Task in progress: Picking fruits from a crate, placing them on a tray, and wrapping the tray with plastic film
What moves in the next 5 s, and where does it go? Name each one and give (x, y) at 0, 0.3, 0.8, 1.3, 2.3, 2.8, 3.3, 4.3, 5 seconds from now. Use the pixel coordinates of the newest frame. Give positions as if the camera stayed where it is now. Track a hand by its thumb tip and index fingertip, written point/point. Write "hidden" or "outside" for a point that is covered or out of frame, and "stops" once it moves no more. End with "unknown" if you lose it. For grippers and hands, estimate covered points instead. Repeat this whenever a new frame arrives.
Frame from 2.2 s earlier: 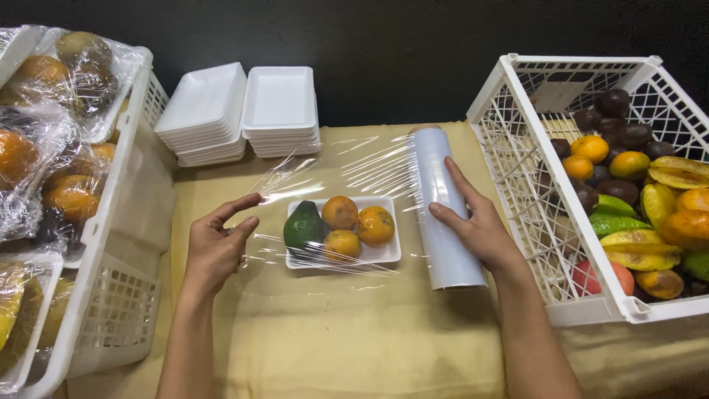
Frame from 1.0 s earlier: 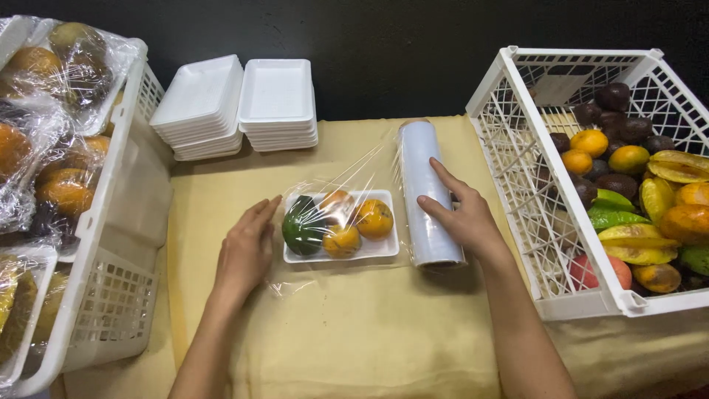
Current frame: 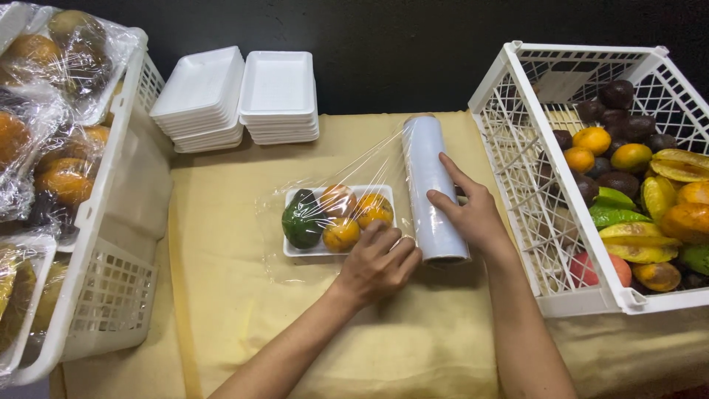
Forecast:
left hand: (414, 246)/(408, 258) (415, 252)/(407, 263) (418, 255)/(410, 263) (419, 267)/(415, 250) (411, 254)/(410, 256) (404, 254)/(405, 254) (253, 214)/(230, 207) (203, 203)/(211, 206) (199, 208)/(214, 186)
right hand: (429, 195)/(441, 158) (432, 192)/(444, 155) (439, 189)/(448, 155) (442, 184)/(449, 158) (444, 183)/(450, 150) (445, 182)/(452, 148) (442, 191)/(447, 155) (427, 193)/(425, 171) (425, 197)/(439, 163)

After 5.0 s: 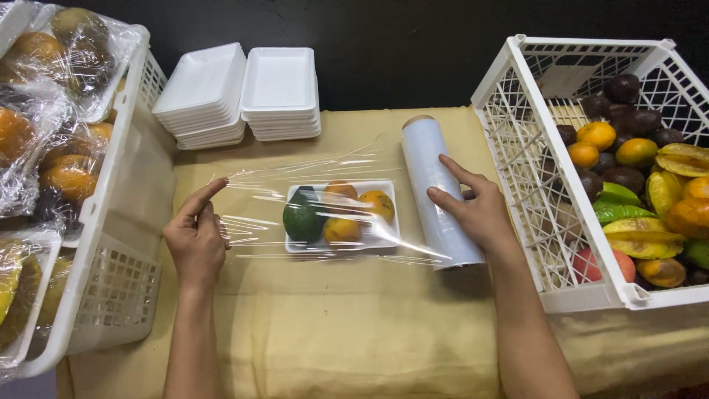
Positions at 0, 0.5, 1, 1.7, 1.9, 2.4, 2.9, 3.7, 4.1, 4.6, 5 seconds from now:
roll of plastic film: (440, 192) (446, 192) (445, 195) (432, 194) (432, 194) (432, 194) (432, 194) (435, 199) (406, 239) (379, 264) (379, 264)
white foam tray of oranges and avocado: (341, 215) (341, 215) (341, 215) (342, 216) (340, 215) (345, 213) (346, 214) (357, 201) (369, 193) (378, 189) (374, 188)
left hand: (203, 204)/(219, 182) (213, 211)/(219, 183) (233, 217)/(240, 198) (312, 215)/(281, 196) (316, 214)/(285, 196) (305, 210)/(278, 187) (329, 205)/(294, 167) (306, 196)/(291, 171) (306, 188)/(293, 155) (315, 202)/(300, 174) (286, 195)/(338, 168)
right hand: (429, 193)/(443, 159) (442, 188)/(441, 160) (437, 191)/(437, 160) (385, 210)/(395, 178) (374, 215)/(391, 182) (378, 217)/(384, 184) (376, 213)/(383, 182) (447, 189)/(453, 167) (446, 181)/(425, 175) (428, 151)/(403, 156) (411, 164)/(407, 139)

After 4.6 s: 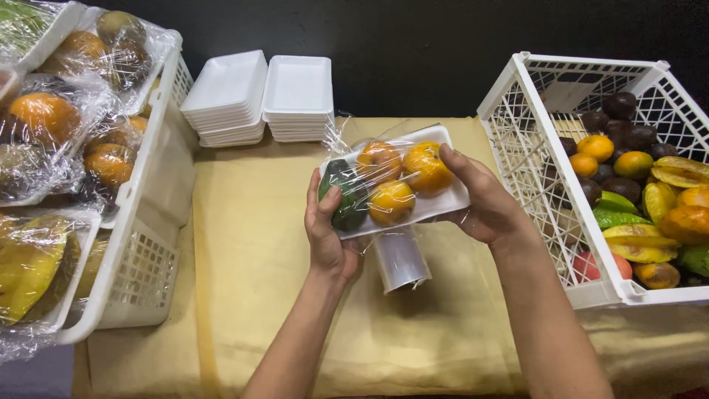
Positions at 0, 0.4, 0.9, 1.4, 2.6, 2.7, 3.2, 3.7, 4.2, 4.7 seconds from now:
roll of plastic film: (397, 246) (397, 246) (397, 246) (359, 228) (314, 201) (308, 202) (286, 175) (317, 153) (353, 162) (371, 161)
white foam tray of oranges and avocado: (393, 183) (390, 182) (390, 180) (424, 174) (444, 199) (444, 198) (408, 208) (365, 210) (391, 218) (339, 216)
left hand: (336, 193)/(320, 169) (308, 185)/(356, 163) (300, 200)/(346, 169) (348, 221)/(347, 193) (318, 200)/(292, 160) (310, 202)/(286, 161) (281, 168)/(257, 126) (306, 130)/(283, 98) (354, 148)/(326, 114) (323, 177)/(325, 147)
right hand: (442, 148)/(416, 155) (425, 161)/(421, 139) (432, 162)/(422, 143) (478, 153)/(453, 145) (476, 189)/(472, 164) (481, 188)/(475, 164) (430, 201)/(436, 169) (356, 208)/(370, 182) (382, 189)/(398, 157) (378, 147)/(376, 128)

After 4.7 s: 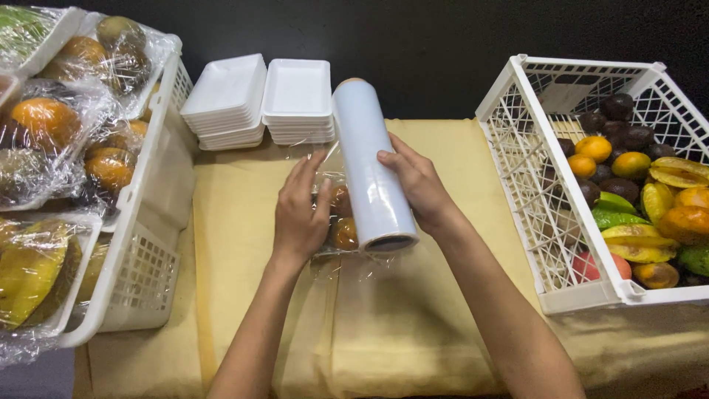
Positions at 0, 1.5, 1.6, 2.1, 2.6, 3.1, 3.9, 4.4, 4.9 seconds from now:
roll of plastic film: (372, 165) (463, 192) (463, 192) (469, 192) (470, 191) (468, 191) (458, 192) (462, 194) (467, 193)
left hand: (324, 180)/(325, 151) (373, 229)/(355, 186) (371, 228)/(355, 185) (368, 231)/(352, 183) (426, 191)/(432, 177) (412, 193)/(448, 186) (416, 192)/(434, 176) (446, 210)/(452, 200) (443, 223)/(448, 221)
right hand: (378, 150)/(377, 131) (455, 187)/(456, 161) (468, 176)/(457, 164) (467, 183)/(458, 164) (469, 181)/(458, 158) (467, 183)/(458, 161) (450, 202)/(454, 204) (459, 185)/(470, 156) (466, 180)/(478, 158)

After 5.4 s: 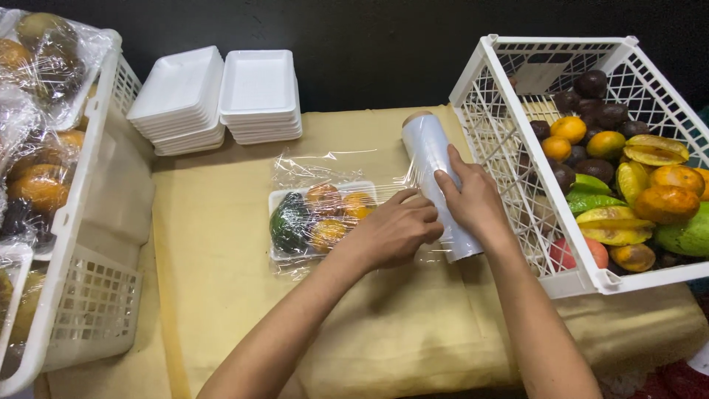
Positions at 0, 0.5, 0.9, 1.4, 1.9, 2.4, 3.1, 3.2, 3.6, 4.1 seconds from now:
left hand: (425, 237)/(429, 236) (430, 260)/(425, 262) (432, 252)/(442, 247) (418, 161)/(421, 164) (405, 150)/(416, 150) (415, 150)/(426, 162) (424, 153)/(420, 160) (424, 153)/(419, 159) (412, 148)/(411, 155) (416, 162)/(428, 149)
right hand: (439, 174)/(451, 148) (439, 173)/(437, 148) (447, 172)/(446, 147) (447, 172)/(444, 147) (451, 171)/(448, 146) (454, 172)/(451, 147) (450, 177)/(438, 153) (450, 176)/(433, 163) (450, 180)/(440, 191) (451, 175)/(451, 145)

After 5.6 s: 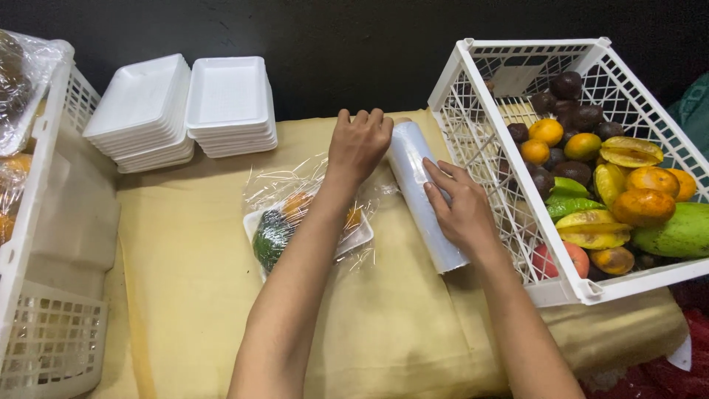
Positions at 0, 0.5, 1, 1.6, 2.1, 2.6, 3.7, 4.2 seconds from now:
roll of plastic film: (428, 195) (432, 192) (438, 178) (451, 190) stops
white foam tray of oranges and avocado: (305, 228) (305, 228) (315, 230) (319, 231) (311, 227) stops
left hand: (375, 126)/(380, 130) (368, 110)/(359, 110) (342, 150)/(334, 159) (349, 158)/(337, 161) (329, 138)/(323, 149) (334, 138)/(327, 150) (339, 144)/(331, 152) (334, 145)/(323, 150)
right hand: (429, 186)/(423, 159) (440, 181)/(434, 162) (445, 175)/(451, 148) (391, 196)/(403, 176) (410, 207)/(416, 197) (397, 198)/(409, 175) (387, 209)/(397, 196) (379, 218)/(387, 203)

